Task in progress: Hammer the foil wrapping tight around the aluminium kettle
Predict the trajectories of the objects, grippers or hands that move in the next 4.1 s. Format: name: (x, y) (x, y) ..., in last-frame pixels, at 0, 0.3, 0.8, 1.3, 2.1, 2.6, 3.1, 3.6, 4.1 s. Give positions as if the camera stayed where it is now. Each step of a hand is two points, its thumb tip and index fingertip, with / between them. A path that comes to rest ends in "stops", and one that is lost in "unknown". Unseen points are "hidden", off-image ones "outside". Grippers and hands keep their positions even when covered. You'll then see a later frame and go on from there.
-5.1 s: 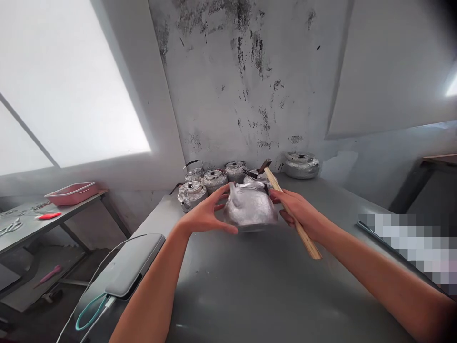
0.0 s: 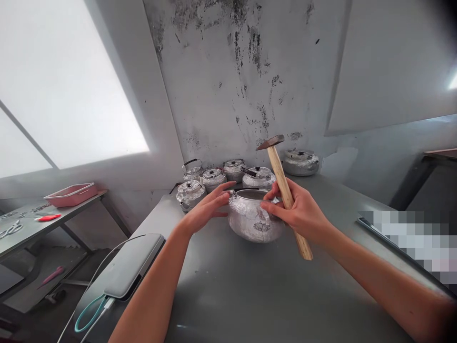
foil-wrapped lidless aluminium kettle: (254, 215) (249, 219) (235, 212) (233, 214) (242, 218) (242, 217) (242, 218) (217, 209) (215, 215)
hammer with wooden handle: (288, 198) (275, 205) (264, 206) (290, 246) (276, 270) (273, 264) (274, 271) (274, 250) (268, 228)
left hand: (228, 193)/(235, 182) (230, 189)/(230, 186) (224, 194)/(224, 191) (230, 213)/(231, 189) (263, 203)/(255, 198) (262, 204)/(255, 197) (260, 206)/(251, 198) (216, 185)/(225, 190) (237, 200)/(231, 188)
right hand: (261, 204)/(274, 196) (253, 213)/(264, 208) (255, 211)/(265, 217) (292, 254)/(298, 255) (247, 245)/(254, 259) (253, 242)/(255, 259) (251, 244)/(254, 262) (263, 246)/(273, 254) (266, 229)/(268, 235)

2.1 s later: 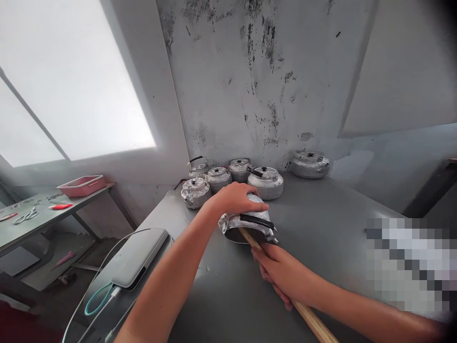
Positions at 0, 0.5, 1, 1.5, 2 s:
foil-wrapped lidless aluminium kettle: (246, 221) (246, 220) (247, 221) (222, 210) (219, 216)
hammer with wooden handle: (278, 275) (276, 269) (277, 277) (278, 256) (273, 233)
left hand: (269, 207)/(261, 202) (268, 208)/(260, 200) (265, 210)/(256, 201) (221, 186)/(230, 191) (242, 203)/(237, 190)
right hand: (250, 248)/(257, 263) (256, 246)/(257, 263) (254, 248)/(256, 266) (266, 251)/(276, 259) (270, 233)/(273, 239)

